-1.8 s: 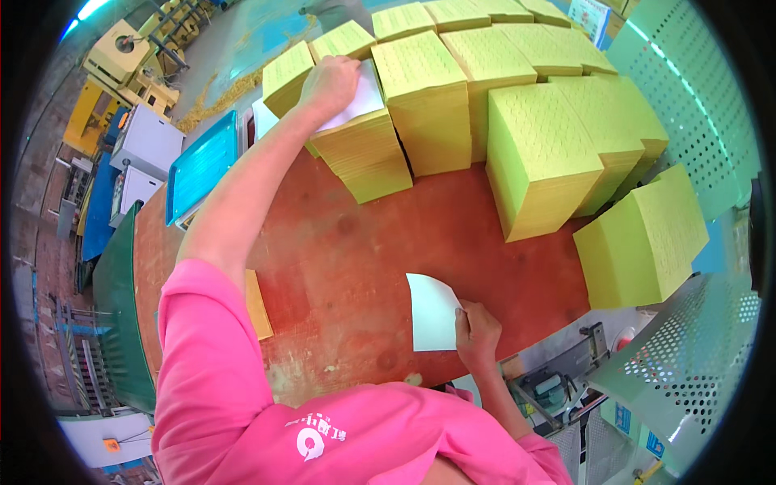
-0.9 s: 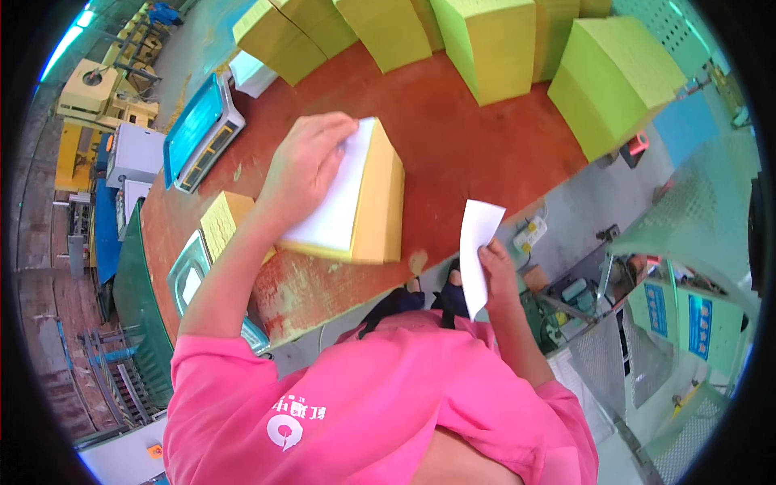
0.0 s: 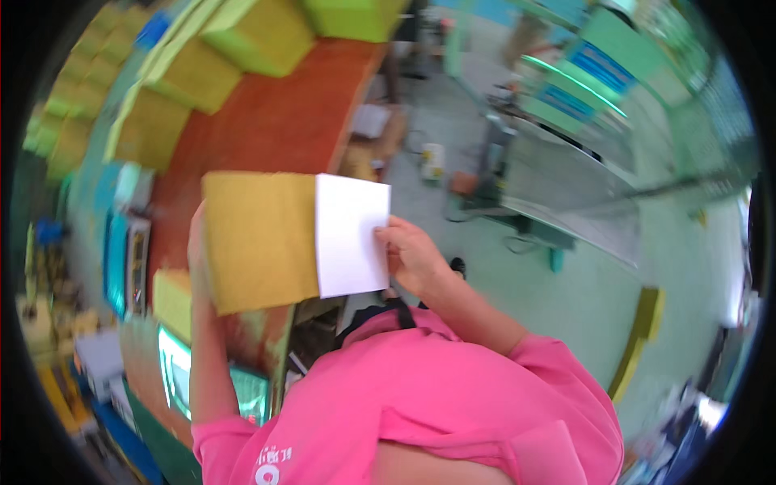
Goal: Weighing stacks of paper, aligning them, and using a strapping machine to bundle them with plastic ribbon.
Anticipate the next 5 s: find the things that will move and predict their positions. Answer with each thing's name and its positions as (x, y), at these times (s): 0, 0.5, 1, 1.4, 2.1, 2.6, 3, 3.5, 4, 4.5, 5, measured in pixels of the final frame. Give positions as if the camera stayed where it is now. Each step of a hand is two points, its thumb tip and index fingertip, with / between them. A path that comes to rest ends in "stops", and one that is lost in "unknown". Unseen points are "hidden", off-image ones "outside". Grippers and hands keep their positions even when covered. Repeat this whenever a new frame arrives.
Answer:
stack of yellow paper: (264, 239) (554, 206) (586, 212) (578, 212) (583, 209) (581, 209) (581, 211) (589, 209) (592, 204) (606, 182) (609, 179)
white paper sheet: (352, 235) (593, 228) (613, 224) (606, 227) (607, 210) (604, 210) (606, 225) hidden hidden hidden hidden
left hand: (216, 224)/(221, 205) (533, 178)/(522, 162) (559, 175)/(557, 171) (557, 187)/(549, 181) (552, 175)/(552, 183) (552, 176)/(550, 183) (548, 176)/(547, 185) (550, 178)/(547, 184) (561, 181)/(553, 184) (591, 205)/(585, 197) (594, 200)/(590, 184)
right hand: (382, 231)/(370, 221) (606, 231)/(596, 220) (618, 220)/(609, 213) (608, 225)/(601, 211) (609, 219)/(612, 203) (607, 215)/(603, 203) (609, 212)/(604, 203) (623, 209)/(613, 204) (622, 207)/(614, 199) (634, 202)/(636, 198) (658, 199)/(666, 180)

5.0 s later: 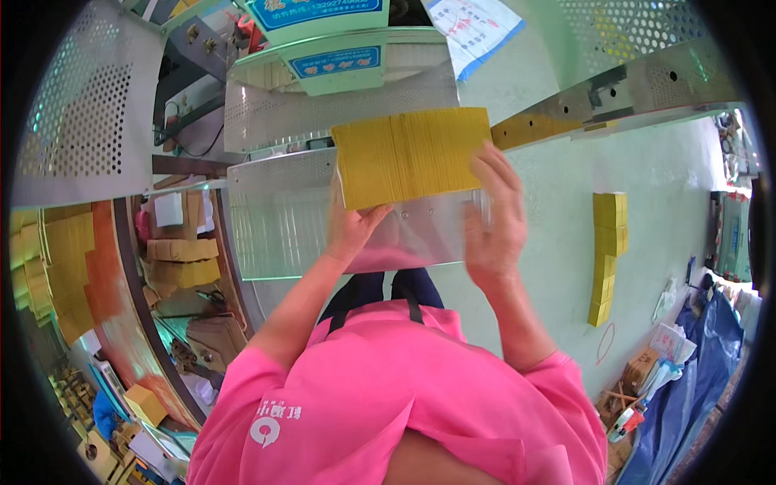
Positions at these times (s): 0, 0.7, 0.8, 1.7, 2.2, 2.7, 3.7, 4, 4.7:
stack of yellow paper: (412, 158) (417, 150) (417, 149) (414, 153) (418, 152) (381, 204) (382, 205) (388, 145) (372, 133)
left hand: (385, 207)/(374, 185) (397, 194)/(374, 163) (395, 194)/(374, 164) (382, 200)/(376, 185) (381, 201)/(366, 163) (330, 197)/(330, 202) (309, 201)/(329, 184) (316, 137)/(335, 122) (314, 133)/(322, 120)
right hand: (464, 200)/(473, 157) (405, 154)/(410, 97) (380, 159)/(381, 93) (465, 169)/(469, 125) (461, 193)/(468, 168) (437, 192)/(448, 196) (454, 188)/(438, 165) (465, 139)/(450, 120) (437, 121)/(423, 108)

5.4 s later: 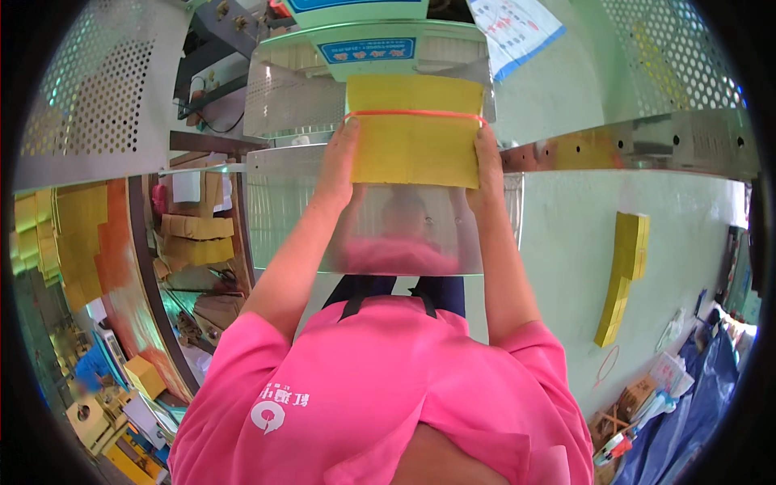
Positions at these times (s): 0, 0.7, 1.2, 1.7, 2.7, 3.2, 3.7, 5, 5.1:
stack of yellow paper: (415, 132) (425, 134) (382, 191) (385, 190) (372, 216) (514, 349) (582, 375) (646, 316) (640, 308)
left hand: (352, 121)/(367, 114) (356, 126)/(371, 115) (311, 196)/(312, 186) (323, 197)/(315, 185) (313, 196)/(327, 197) (508, 303)/(505, 308) (596, 337)/(590, 337) (645, 292)/(636, 296) (640, 285)/(631, 289)
right hand: (482, 128)/(469, 115) (481, 136)/(471, 122) (457, 191)/(457, 178) (461, 178)/(457, 177) (442, 215)/(436, 206) (516, 349)/(515, 339) (570, 384)/(568, 375) (631, 327)/(629, 322) (626, 318)/(624, 314)

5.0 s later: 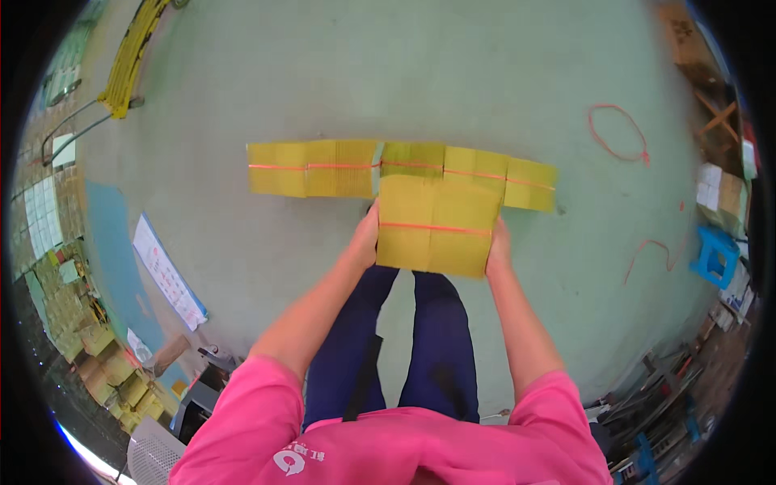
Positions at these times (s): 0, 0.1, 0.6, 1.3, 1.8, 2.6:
stack of yellow paper: (438, 226) (435, 195) (417, 168) (417, 166) (342, 190) hidden
left hand: (381, 197)/(402, 204) (384, 172)/(402, 181) (394, 174)/(382, 168) (408, 189)/(385, 169) (328, 369)/(332, 364) outside
right hand: (490, 216)/(480, 209) (481, 192)/(472, 187) (457, 171)/(451, 168) (464, 176)/(464, 173) (428, 327)/(422, 318) (389, 375)/(388, 364)

